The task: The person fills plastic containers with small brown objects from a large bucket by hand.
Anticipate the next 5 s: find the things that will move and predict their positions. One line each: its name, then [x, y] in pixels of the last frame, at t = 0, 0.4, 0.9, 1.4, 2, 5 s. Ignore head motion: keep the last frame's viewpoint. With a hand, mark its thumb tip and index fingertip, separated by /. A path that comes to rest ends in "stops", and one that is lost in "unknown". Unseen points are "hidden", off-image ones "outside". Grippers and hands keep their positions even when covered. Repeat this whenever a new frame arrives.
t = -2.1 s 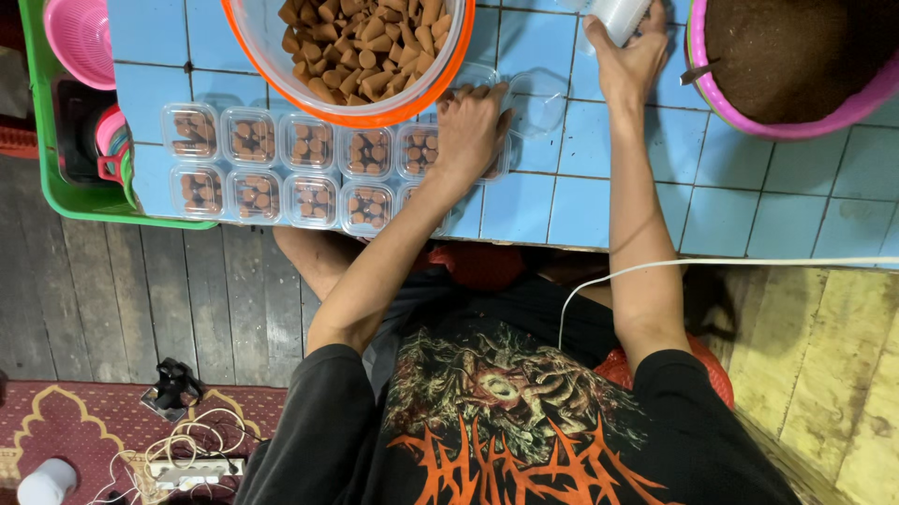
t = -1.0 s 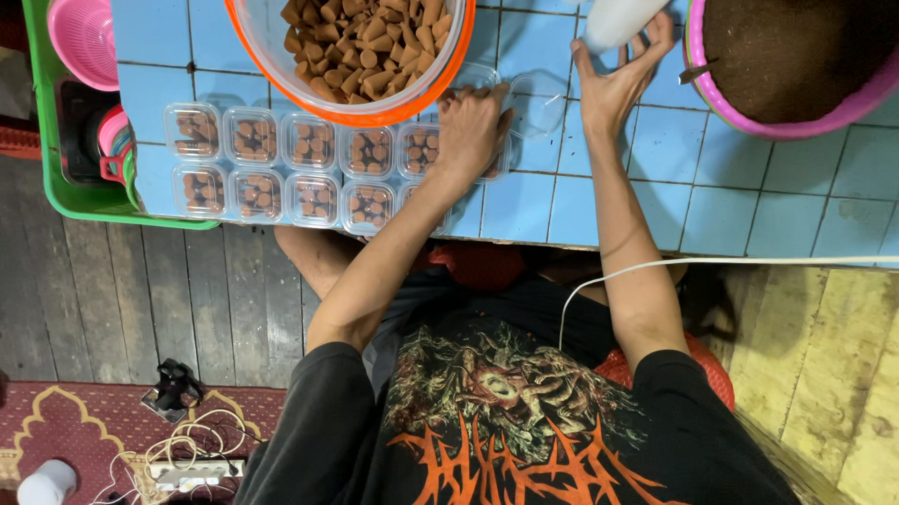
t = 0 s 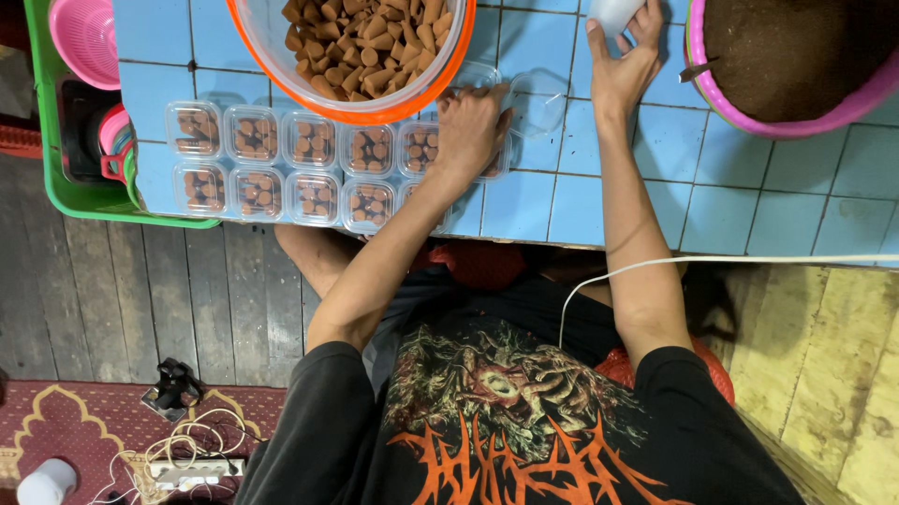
small clear plastic container: [537, 102] [551, 110] [563, 171] [525, 204] stops
left hand: [508, 114]/[500, 92] [513, 112]/[524, 87] [552, 160]/[553, 145] [506, 209]/[507, 188] [502, 217]/[498, 194] unknown
right hand: [592, 22]/outside [584, 77]/[581, 71] [580, 178]/[578, 170] [544, 216]/[543, 211] [546, 213]/[551, 207] [348, 11]/[354, 25]

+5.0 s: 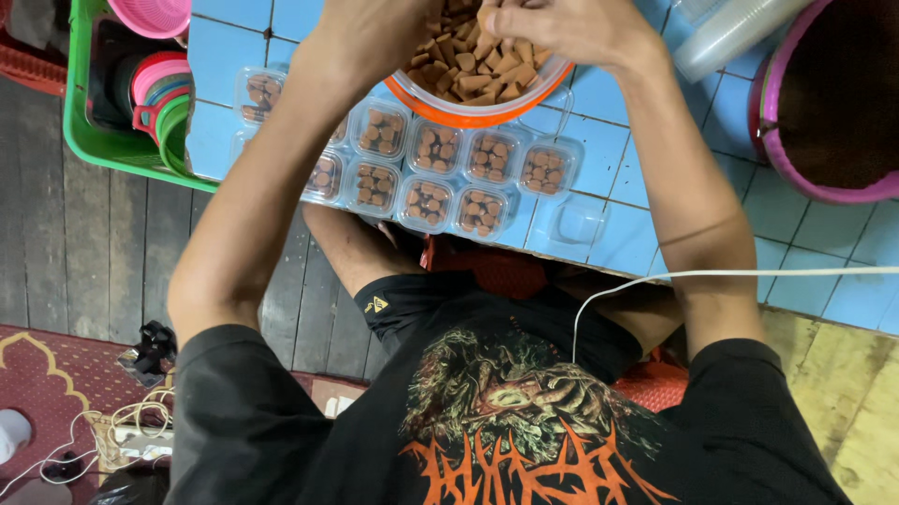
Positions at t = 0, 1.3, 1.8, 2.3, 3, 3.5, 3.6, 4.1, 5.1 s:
small brown cone: hidden hidden hidden [595, 93] [596, 222] [581, 218] [580, 216] [578, 215] [570, 214]
right hand: [490, 17]/[488, 31] [443, 47]/[467, 25] unknown

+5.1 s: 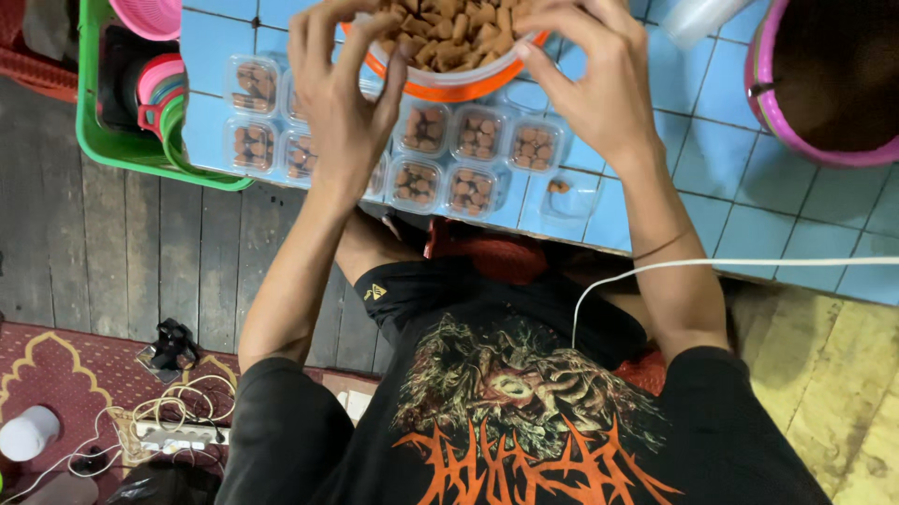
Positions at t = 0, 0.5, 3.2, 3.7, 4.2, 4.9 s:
small brown cone: hidden hidden [592, 97] [593, 194] [573, 189] [577, 189]
small brown cone: hidden hidden hidden [550, 132] [546, 184] [577, 216]
left hand: [401, 36]/[391, 21] outside unknown
right hand: [518, 39]/[519, 31] [421, 17]/[441, 16] [609, 101]/[610, 86] [598, 201]/[599, 196] [588, 200]/[591, 198] [592, 222]/[596, 203]

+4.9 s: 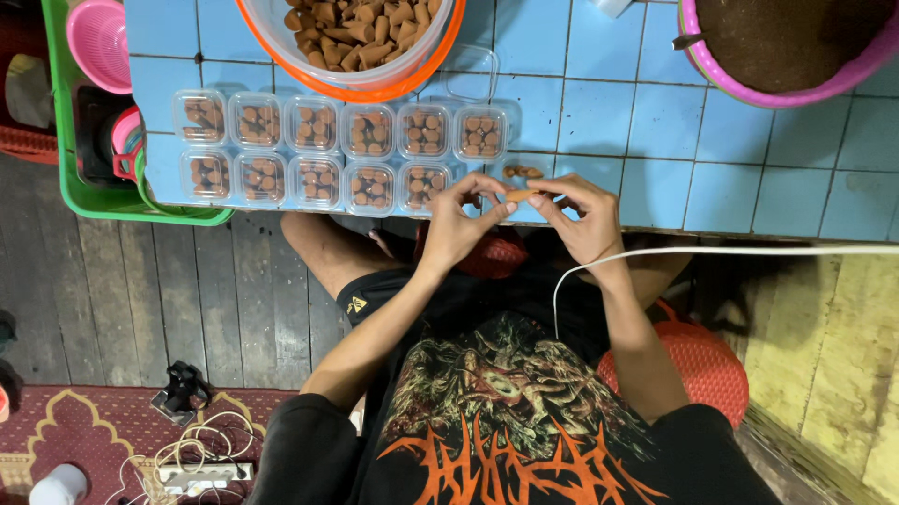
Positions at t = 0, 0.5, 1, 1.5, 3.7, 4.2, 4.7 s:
small brown cone: [520, 195] [513, 185] [509, 181] stops
left hand: [518, 206]/[506, 188] [494, 201]/[490, 171] [493, 204]/[485, 172] [466, 186]/[458, 160] [335, 20]/[334, 28] [342, 37]/[331, 34] [339, 33]/[337, 35]
right hand: [528, 198]/[528, 178] [518, 192]/[514, 188] [508, 188]/[508, 180] [525, 176]/[527, 167] unknown

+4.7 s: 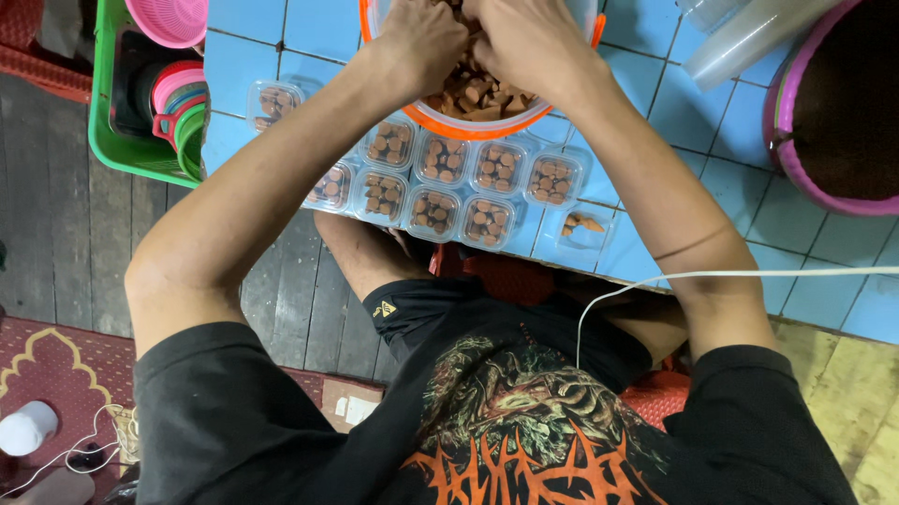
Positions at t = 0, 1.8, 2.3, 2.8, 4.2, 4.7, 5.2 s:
small brown cone: hidden [543, 151] [601, 234] [598, 237] [579, 233] stops
small brown cone: hidden hidden [618, 240] [602, 241] [590, 235] [594, 242] [594, 242]
left hand: [441, 59]/[437, 60] [533, 161]/[522, 152] [591, 252]/[588, 245] [583, 238]/[589, 233] [587, 246]/[586, 225] [474, 196]/[472, 182] [378, 111]/[376, 94]

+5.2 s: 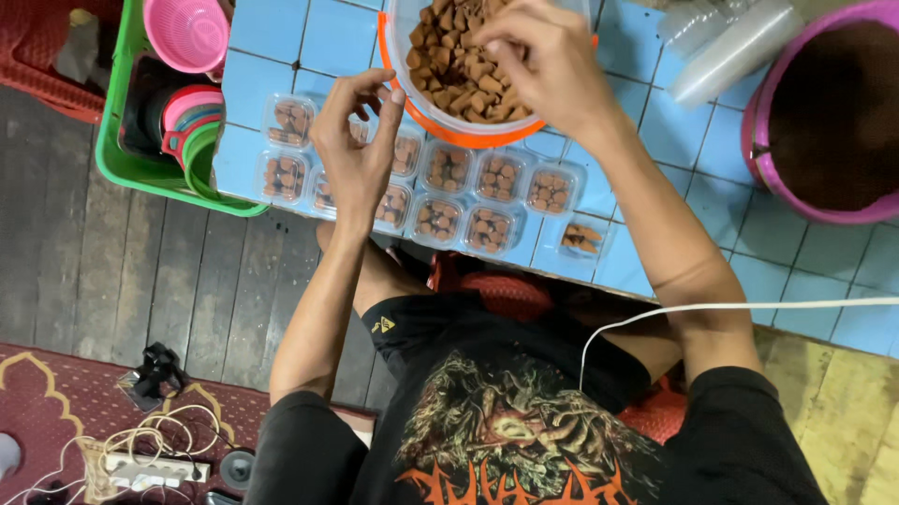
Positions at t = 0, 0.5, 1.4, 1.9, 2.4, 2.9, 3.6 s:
left hand: [395, 86]/[394, 73] [381, 47]/[382, 40] [398, 41]/[398, 34] [461, 54]/[462, 31] [476, 113]/[460, 80] [459, 102]/[464, 76] [506, 30]/[486, 39]
right hand: [490, 35]/[481, 37] [444, 62]/[474, 73] [475, 58]/[482, 50] [525, 39]/[524, 28] [537, 24]/[527, 8] [530, 24]/[524, 1] [524, 15]/outside

